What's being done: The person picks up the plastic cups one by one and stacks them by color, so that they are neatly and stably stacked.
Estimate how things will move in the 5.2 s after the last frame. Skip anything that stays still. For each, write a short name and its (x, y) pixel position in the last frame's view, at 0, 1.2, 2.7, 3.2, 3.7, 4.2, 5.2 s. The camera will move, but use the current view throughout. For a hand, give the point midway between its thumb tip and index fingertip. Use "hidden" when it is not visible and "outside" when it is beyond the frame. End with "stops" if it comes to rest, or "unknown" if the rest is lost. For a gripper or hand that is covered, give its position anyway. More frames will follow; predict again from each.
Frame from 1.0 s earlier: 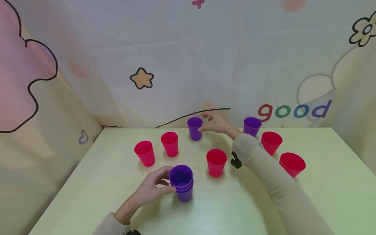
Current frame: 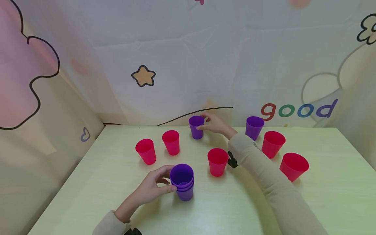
purple plastic cup: (197, 127) (203, 125) (210, 122) (210, 126) (209, 133) (207, 142) (194, 151)
right hand: (199, 122) (203, 119) (213, 117) (212, 121) (211, 127) (211, 135) (198, 146)

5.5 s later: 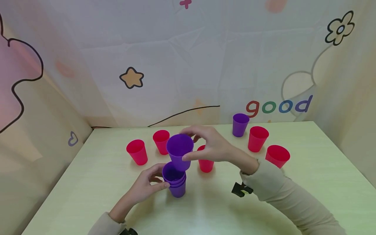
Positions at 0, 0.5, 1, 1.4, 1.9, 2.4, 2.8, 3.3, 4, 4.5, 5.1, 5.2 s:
purple plastic cup: (180, 151) (175, 156) (172, 162) (172, 165) (172, 168) stops
right hand: (184, 145) (179, 149) (175, 156) (175, 159) (175, 163) (175, 165) (176, 166) (181, 162) (205, 140) (220, 128) (228, 125) (229, 124)

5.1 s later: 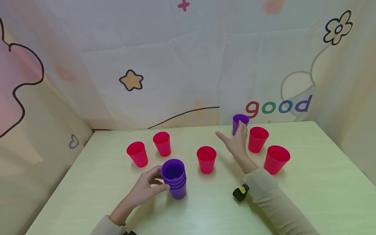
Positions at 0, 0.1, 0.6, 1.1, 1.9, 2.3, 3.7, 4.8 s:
purple plastic cup: (239, 123) (239, 123) (239, 122) (236, 122) (236, 121) (233, 120) (230, 126) (229, 128)
right hand: (228, 125) (229, 125) (231, 122) (226, 123) (236, 117) (232, 116) (230, 119) (229, 121)

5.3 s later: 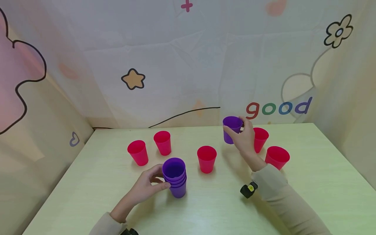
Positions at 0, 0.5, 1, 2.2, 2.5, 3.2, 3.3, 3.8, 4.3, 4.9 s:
purple plastic cup: (231, 129) (234, 130) (233, 133) (229, 138) (227, 137) (218, 133) (216, 133) (204, 133) (193, 137) (183, 141)
right hand: (231, 121) (234, 122) (233, 124) (229, 129) (227, 127) (218, 124) (216, 124) (205, 124) (194, 129) (185, 131)

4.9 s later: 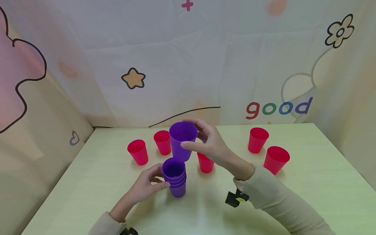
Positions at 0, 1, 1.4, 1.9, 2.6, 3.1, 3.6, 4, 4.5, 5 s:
purple plastic cup: (183, 140) (172, 157) (172, 164) stops
left hand: (174, 170) (174, 171) (174, 170) (174, 170) (174, 170) (167, 168) (152, 157) (141, 146) (139, 143) (143, 145)
right hand: (185, 130) (173, 150) (173, 157) (174, 161) (195, 151) (208, 149) stops

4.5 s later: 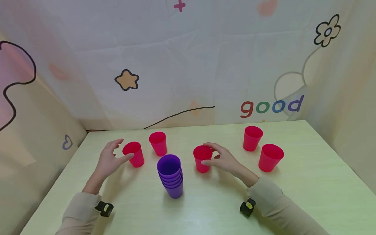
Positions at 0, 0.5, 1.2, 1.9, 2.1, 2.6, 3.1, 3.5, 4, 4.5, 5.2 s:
red plastic cup: (133, 154) (134, 154) (134, 153) (142, 146) (146, 144) (155, 140) (163, 138) (172, 137) (180, 136) (189, 137) (196, 142)
left hand: (134, 145) (138, 147) (138, 145) (146, 139) (149, 137) (157, 134) (166, 132) (174, 131) (181, 130) (188, 133) (195, 137)

